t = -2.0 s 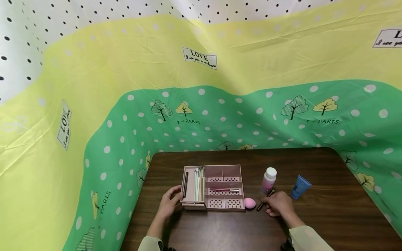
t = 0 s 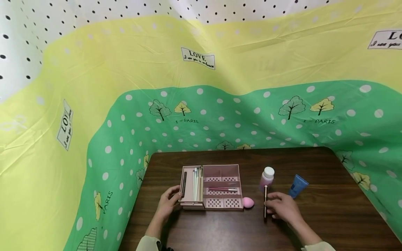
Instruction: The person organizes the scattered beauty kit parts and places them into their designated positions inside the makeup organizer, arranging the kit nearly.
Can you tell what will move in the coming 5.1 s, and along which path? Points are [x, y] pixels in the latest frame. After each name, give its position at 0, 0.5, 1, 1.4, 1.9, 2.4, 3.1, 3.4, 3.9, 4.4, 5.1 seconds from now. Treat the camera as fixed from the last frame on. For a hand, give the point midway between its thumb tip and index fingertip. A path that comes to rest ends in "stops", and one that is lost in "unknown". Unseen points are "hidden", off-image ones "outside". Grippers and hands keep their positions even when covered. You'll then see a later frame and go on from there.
black makeup pencil with pale tip: [265, 203] [258, 195] [244, 188] [234, 185] [219, 181] [208, 180] [197, 182] [194, 183] [192, 185] stops
right hand: [274, 201] [265, 194] [251, 188] [241, 184] [226, 180] [215, 179] [203, 182] [200, 183] [198, 185] [198, 184] [202, 186]

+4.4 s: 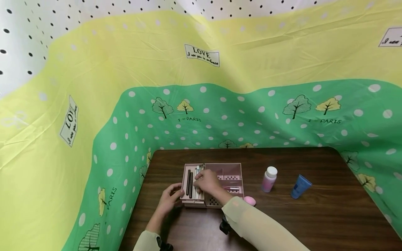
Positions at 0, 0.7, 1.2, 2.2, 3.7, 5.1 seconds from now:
right hand: [200, 183] [204, 184] [213, 183] [229, 184] [252, 189] [274, 192]

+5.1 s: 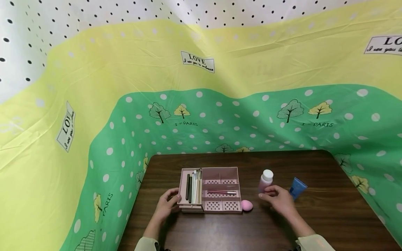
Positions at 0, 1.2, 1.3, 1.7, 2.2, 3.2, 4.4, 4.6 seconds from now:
pink bottle with white cap: [266, 181] [266, 181] [266, 181] [265, 181] [264, 179] [254, 171] [236, 165] [235, 166]
right hand: [270, 194] [273, 183] [273, 182] [273, 181] [272, 178] [262, 169] [245, 164] [243, 163]

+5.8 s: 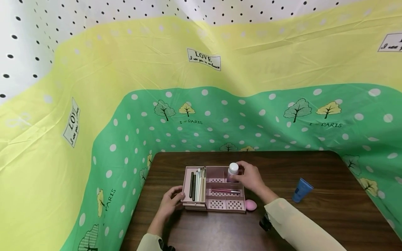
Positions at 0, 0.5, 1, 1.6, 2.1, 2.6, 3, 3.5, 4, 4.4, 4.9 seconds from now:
right hand: [240, 172] [240, 172] [243, 173] [250, 175] [259, 178] [271, 184] [283, 190] [293, 195] [303, 202] [312, 203] [314, 195]

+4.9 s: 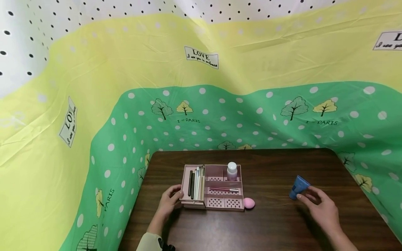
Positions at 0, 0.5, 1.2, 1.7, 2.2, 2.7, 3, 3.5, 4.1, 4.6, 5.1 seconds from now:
blue cosmetic tube: [299, 188] [299, 187] [295, 185] [284, 179] [273, 174] [254, 169] [243, 167] [228, 166] [219, 167] [213, 170] [210, 171]
right hand: [311, 192] [311, 188] [308, 185] [296, 178] [283, 172] [264, 167] [252, 164] [236, 164] [226, 165] [220, 168] [218, 171]

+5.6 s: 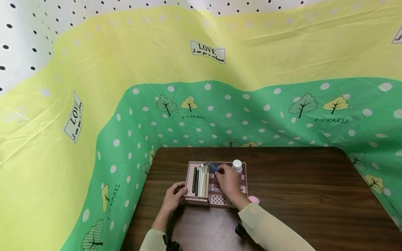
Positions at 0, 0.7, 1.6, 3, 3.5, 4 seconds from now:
right hand: [222, 171] [225, 171] [230, 174] [257, 188] [260, 196] [259, 202]

